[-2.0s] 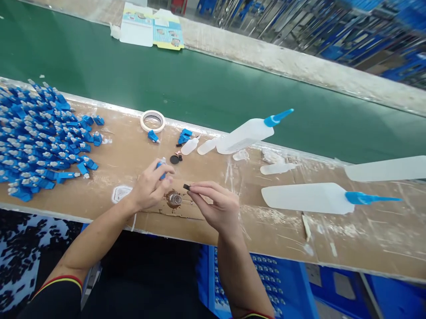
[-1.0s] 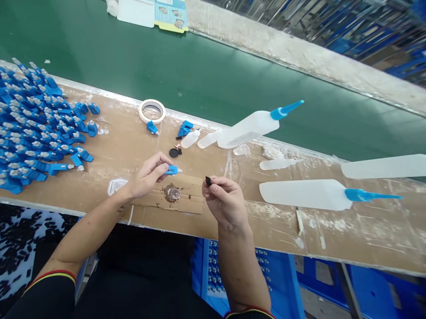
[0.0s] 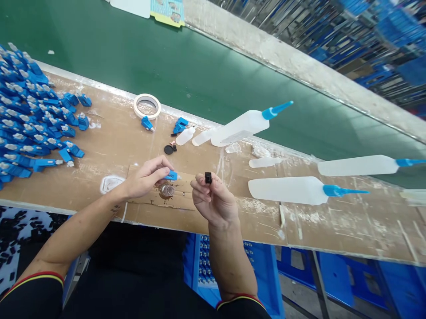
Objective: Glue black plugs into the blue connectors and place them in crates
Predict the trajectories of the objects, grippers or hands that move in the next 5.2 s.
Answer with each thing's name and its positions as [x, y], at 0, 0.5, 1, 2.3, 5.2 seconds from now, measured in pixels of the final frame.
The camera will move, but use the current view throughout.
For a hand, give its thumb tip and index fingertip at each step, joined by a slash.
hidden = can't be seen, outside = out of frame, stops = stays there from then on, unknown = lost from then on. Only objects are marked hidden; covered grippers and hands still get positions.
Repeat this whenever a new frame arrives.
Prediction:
blue connector with white tip: [171, 176] [174, 182] [174, 190] [253, 268] hidden
small black plug: [208, 178] [176, 184] hidden hidden hidden
blue connector with white tip: [46, 163] [46, 163] [46, 163] hidden [19, 187]
left hand: [172, 168]/[171, 174] [175, 176]/[174, 180] [175, 194]/[178, 191] [213, 270]/[239, 269] [30, 191]/[4, 171]
right hand: [208, 179]/[201, 186] [181, 187]/[177, 187] [180, 196]/[181, 186] [256, 273]/[247, 270] [219, 179]/[214, 174]

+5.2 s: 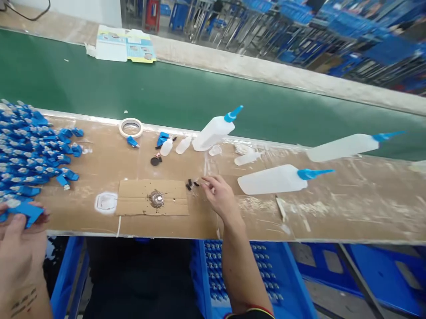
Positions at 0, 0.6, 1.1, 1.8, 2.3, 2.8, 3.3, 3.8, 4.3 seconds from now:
blue connector with white tip: [25, 210] [152, 174] [140, 182] [139, 183] [139, 177] [136, 168] [139, 169] [152, 186] [151, 182]
small black plug: [196, 184] [193, 185] [148, 192] [148, 192] [148, 184] [164, 201] [159, 200] [161, 184] [163, 180]
left hand: [34, 213]/[15, 198] [150, 179]/[157, 182] [148, 193]/[154, 190] [153, 199]/[154, 189] [148, 184]/[151, 184] [140, 174]/[133, 157] [137, 171]/[137, 165] [150, 184]/[155, 185] [150, 185]/[153, 180]
right hand: [203, 183]/[200, 179] [193, 189]/[196, 188] [150, 196]/[154, 197] [149, 195]/[153, 194] [155, 190]/[145, 190] [171, 204]/[166, 205] [168, 205]/[162, 206] [162, 187]/[165, 185] [164, 185]/[169, 182]

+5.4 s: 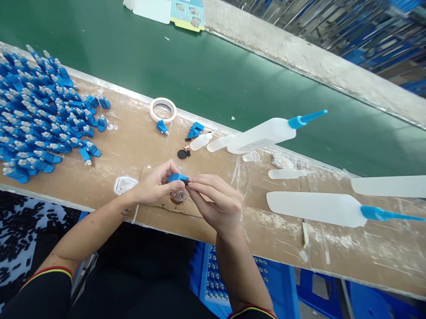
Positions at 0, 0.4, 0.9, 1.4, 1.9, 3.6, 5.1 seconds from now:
blue connector with white tip: [178, 179] [186, 191] [193, 251] [211, 287] hidden hidden hidden
left hand: [187, 184]/[178, 180] [186, 202]/[191, 196] [182, 251]/[195, 260] [205, 290]/[200, 291] [193, 261]/[200, 257] [193, 258]/[198, 254] [192, 257]/[197, 255]
right hand: [190, 188]/[185, 188] [190, 196]/[195, 191] [202, 257]/[197, 245] [223, 298]/[209, 290] [235, 307]/[230, 308] [216, 292]/[212, 293] [234, 277]/[231, 278]

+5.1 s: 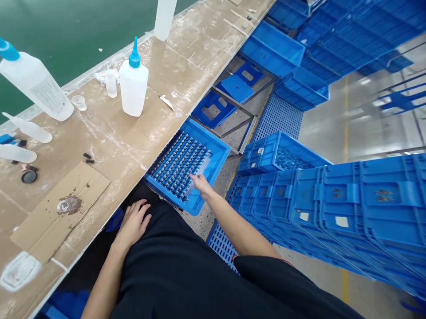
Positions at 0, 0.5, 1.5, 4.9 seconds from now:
left hand: [149, 215]/[151, 207] [149, 214]/[152, 206] [148, 214]/[151, 207] [141, 228]/[147, 220]

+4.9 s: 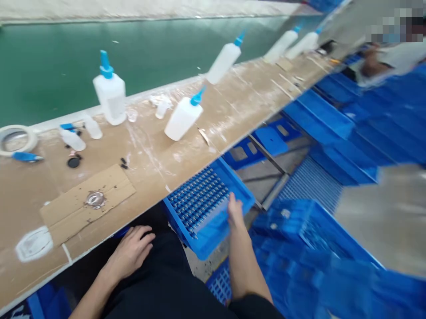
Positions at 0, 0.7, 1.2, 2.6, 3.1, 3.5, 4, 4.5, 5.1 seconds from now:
blue connector with white tip: hidden outside outside [45, 283] [48, 259] [66, 247] [69, 245] [72, 252] [122, 249]
small black plug: [124, 167] [124, 167] [127, 169] [90, 208] [91, 208] [97, 203] [77, 240] hidden hidden
left hand: [148, 244]/[156, 239] outside outside [41, 257]/[54, 249] [55, 259]/[61, 244] [72, 249]/[76, 234] [82, 251]/[83, 227] [89, 260]/[80, 253] [122, 253]/[129, 255]
right hand: [234, 191]/[234, 192] [123, 169]/[122, 169] [125, 170]/[130, 164] [100, 205]/[94, 210] [99, 207]/[95, 212] [99, 205]/[99, 202] [92, 235]/[73, 248] [83, 252]/[79, 240] [128, 242]/[131, 243]

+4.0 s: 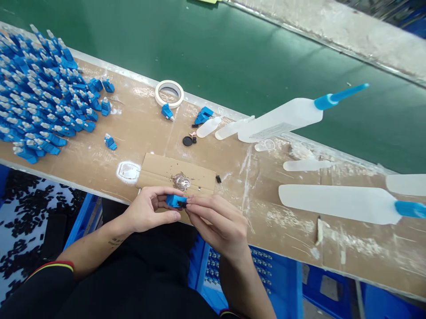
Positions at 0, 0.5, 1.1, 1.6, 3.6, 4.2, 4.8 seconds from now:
blue connector with white tip: [176, 201] [186, 214] [196, 243] [250, 296] hidden hidden hidden
blue connector with white tip: [111, 142] [111, 142] [111, 142] [111, 142] [111, 142] [98, 141] [168, 212]
small black plug: [218, 179] [218, 179] [218, 179] [218, 179] [218, 179] [233, 183] hidden
left hand: [183, 217]/[186, 196] [179, 226]/[189, 221] [185, 240]/[194, 250] [203, 259]/[231, 255] unknown
right hand: [191, 211]/[184, 210] [188, 220]/[194, 210] [204, 243]/[192, 239] [255, 304]/[250, 306] [263, 224]/[253, 223] [229, 186]/[228, 183] [184, 224]/[176, 223]

